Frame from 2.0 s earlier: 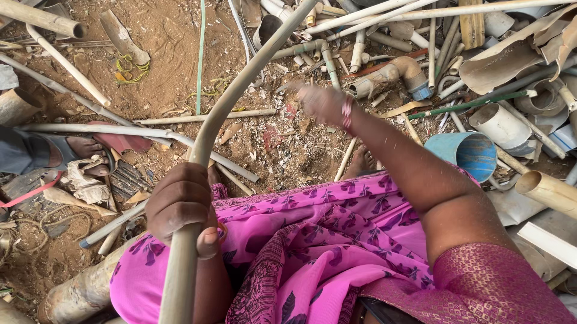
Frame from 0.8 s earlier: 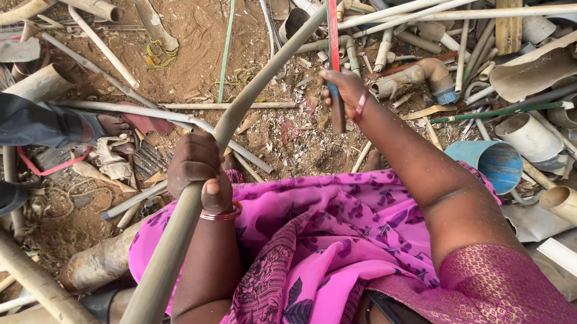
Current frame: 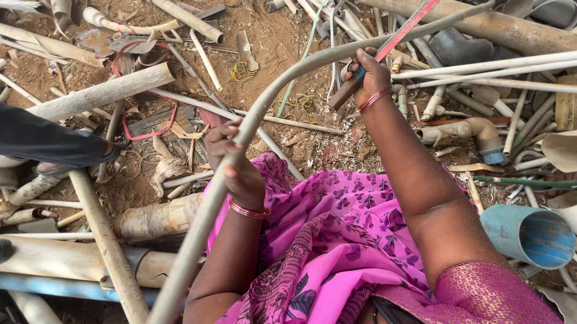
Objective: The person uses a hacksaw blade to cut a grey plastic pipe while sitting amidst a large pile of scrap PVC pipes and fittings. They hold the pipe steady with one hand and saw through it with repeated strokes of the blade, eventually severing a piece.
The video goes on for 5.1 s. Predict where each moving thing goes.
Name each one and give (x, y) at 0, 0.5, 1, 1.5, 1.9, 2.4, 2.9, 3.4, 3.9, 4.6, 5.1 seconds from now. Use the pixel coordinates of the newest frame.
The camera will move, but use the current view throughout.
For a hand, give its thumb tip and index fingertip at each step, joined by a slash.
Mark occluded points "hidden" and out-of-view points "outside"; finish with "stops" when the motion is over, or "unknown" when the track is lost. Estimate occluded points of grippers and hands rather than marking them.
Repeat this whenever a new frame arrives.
long bent grey plastic pipe: (275, 88) (279, 81) (293, 50) (298, 59) (293, 64) (296, 66) (292, 65) (299, 63) (286, 63) stops
red hacksaw blade with handle: (383, 52) (380, 57) (348, 57) (389, 58) (355, 61) (380, 59) (386, 51) (363, 58) (361, 44) (412, 28) (421, 35)
left hand: (227, 167)/(238, 147) (224, 133)/(233, 110) (240, 77)/(256, 78) (236, 95)/(245, 92) (233, 97)/(242, 94) (236, 96)/(245, 95) (244, 95)/(249, 94) (273, 91)/(276, 91) (271, 84)/(274, 84) (275, 83)/(279, 82) (267, 86)/(271, 85)
right hand: (360, 52)/(367, 50) (362, 52)/(369, 51) (354, 73)/(341, 78) (382, 71)/(372, 82) (363, 73)/(347, 80) (382, 63)/(364, 78) (384, 58)/(368, 75) (368, 65)/(353, 87) (365, 54)/(357, 63) (412, 40)/(420, 9) (417, 39)/(424, 14)

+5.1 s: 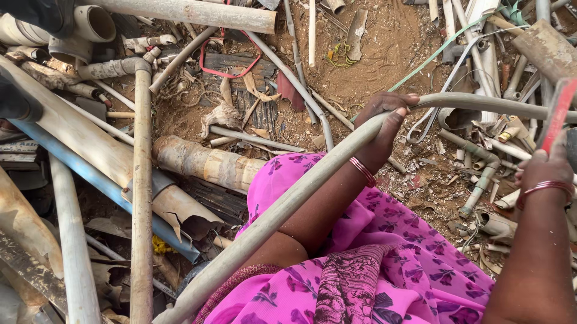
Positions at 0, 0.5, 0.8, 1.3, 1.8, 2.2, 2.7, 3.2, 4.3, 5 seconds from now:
long bent grey plastic pipe: (435, 100) (428, 100) (428, 97) (423, 97) (424, 98) (425, 101) (419, 99) (421, 99) (417, 97) (417, 104)
red hacksaw blade with handle: (547, 144) (544, 137) (455, 129) (448, 129) (454, 126) (516, 128) (517, 128) (512, 123) (480, 127) (496, 124)
left hand: (401, 113)/(404, 113) (395, 112)/(397, 115) (392, 108)/(399, 111) (388, 109)/(394, 112) (389, 108)/(396, 113) (390, 111)/(395, 118) (383, 108)/(389, 112) (388, 109)/(393, 113) (375, 105)/(385, 114) (372, 112)/(381, 118)
right hand: (541, 146)/(561, 127) (527, 145)/(552, 123) (459, 154)/(473, 118) (455, 151)/(468, 116) (461, 150)/(476, 117) (501, 142)/(513, 130) (504, 139)/(531, 108) (503, 144)/(525, 113) (475, 152)/(493, 124) (487, 140)/(491, 131)

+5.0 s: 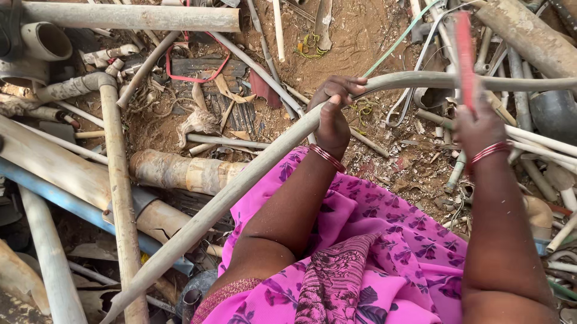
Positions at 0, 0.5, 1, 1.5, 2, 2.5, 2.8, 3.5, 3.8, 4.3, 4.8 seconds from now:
long bent grey plastic pipe: (380, 82) (377, 86) (370, 83) (375, 77) (371, 82) (363, 85) (392, 79) (369, 102) (368, 113) (354, 110) (340, 120)
red hacksaw blade with handle: (468, 90) (464, 91) (448, 92) (413, 96) (434, 92) (443, 97) (353, 110) (482, 137) (489, 129) (389, 145) (469, 136)
left hand: (336, 96)/(348, 102) (331, 101)/(340, 107) (309, 103)/(321, 104) (296, 90)/(317, 93) (299, 88)/(317, 88) (296, 90)/(313, 93) (300, 91)/(322, 90) (210, 92)/(226, 105) (209, 102)/(225, 116) (251, 102)/(289, 115) (250, 110)/(280, 124)
right hand: (460, 107)/(464, 98) (454, 111)/(466, 88) (447, 114)/(461, 88) (412, 117)/(415, 107) (424, 114)/(432, 96) (435, 111)/(436, 107) (365, 139)/(367, 112) (481, 131)/(474, 127) (487, 128)/(481, 119) (398, 170)/(410, 139) (458, 145)/(464, 135)

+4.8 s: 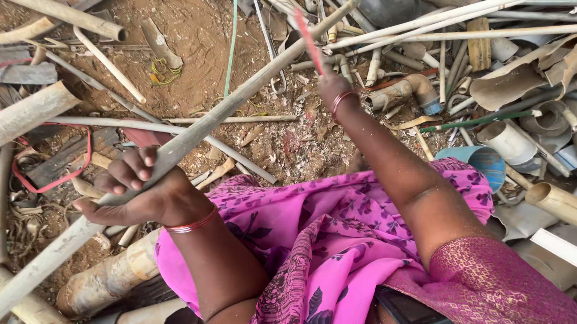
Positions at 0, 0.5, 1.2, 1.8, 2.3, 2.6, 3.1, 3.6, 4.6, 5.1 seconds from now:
long bent grey plastic pipe: (185, 142) (196, 146) (219, 144) (224, 141) (228, 136) (232, 149) (236, 146) (233, 145) (231, 135) (241, 143)
red hacksaw blade with handle: (318, 65) (329, 66) (283, 102) (330, 63) (330, 65) (341, 61) (333, 65) (301, 89) (319, 56) (340, 50)
left hand: (76, 206)/(121, 194) (80, 209)/(127, 198) (82, 224)/(138, 210) (86, 224)/(142, 207) (78, 227)/(133, 210) (92, 236)/(152, 221) (88, 249)/(148, 227) (84, 246)/(145, 225) (65, 259)/(122, 234) (108, 265)/(139, 251)
right hand: (315, 79)/(316, 66) (327, 76)/(329, 57) (302, 110)/(296, 87) (327, 76)/(328, 63) (332, 77)/(333, 49) (337, 73)/(339, 49) (330, 79)/(334, 58) (312, 104)/(303, 75) (327, 75)/(325, 57) (335, 63)/(329, 36)

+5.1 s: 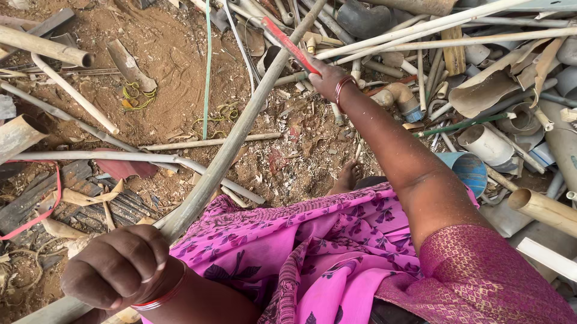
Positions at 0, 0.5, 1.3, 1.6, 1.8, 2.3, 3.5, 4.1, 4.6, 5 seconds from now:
long bent grey plastic pipe: (216, 171) (214, 176) (204, 181) (193, 171) (193, 167) (170, 160) (156, 179) (150, 180) (140, 186) (158, 169)
red hacksaw blade with handle: (309, 67) (291, 78) (297, 73) (264, 97) (277, 84) (268, 80) (235, 121) (263, 85) (265, 81) (288, 71)
left hand: (77, 322)/(113, 300) (80, 323)/(113, 306) outside/(115, 288) (21, 309)/(90, 277) (19, 307)/(87, 278) (31, 291)/(75, 261) (50, 273)/(95, 247) (49, 261)/(98, 237) (36, 271)/(94, 244) (43, 274)/(91, 242)
right hand: (306, 79)/(298, 54) (298, 91)/(288, 63) (297, 89)/(295, 74) (276, 113)/(268, 95) (290, 102)/(281, 74) (275, 98)/(272, 80) (244, 138)/(238, 128) (262, 105)/(257, 81) (265, 95)/(259, 84) (286, 86)/(287, 61)

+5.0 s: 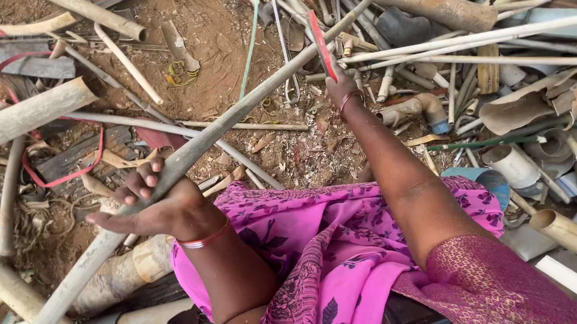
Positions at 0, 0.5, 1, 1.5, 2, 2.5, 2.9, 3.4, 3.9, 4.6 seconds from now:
long bent grey plastic pipe: (198, 146) (214, 133) (212, 131) (204, 126) (197, 121) (192, 122) (196, 122) (193, 124) (190, 125) (200, 122)
red hacksaw blade with handle: (329, 68) (332, 66) (317, 69) (315, 78) (294, 90) (277, 97) (293, 83) (279, 94) (265, 109) (328, 74)
left hand: (87, 226)/(133, 204) (68, 241)/(115, 217) (53, 248)/(102, 225) (56, 249)/(106, 216) (58, 240)/(101, 212) (63, 236)/(102, 210) (74, 225)/(114, 200) (77, 223)/(96, 176) (72, 230)/(115, 201) (72, 228)/(92, 185)
right hand: (325, 83)/(329, 58) (326, 80)/(326, 60) (318, 81)/(320, 65) (314, 89)/(314, 85) (295, 104)/(294, 85) (282, 112)/(279, 100) (296, 96)/(296, 82) (283, 109)/(281, 93) (273, 123)/(270, 100) (323, 86)/(334, 62)

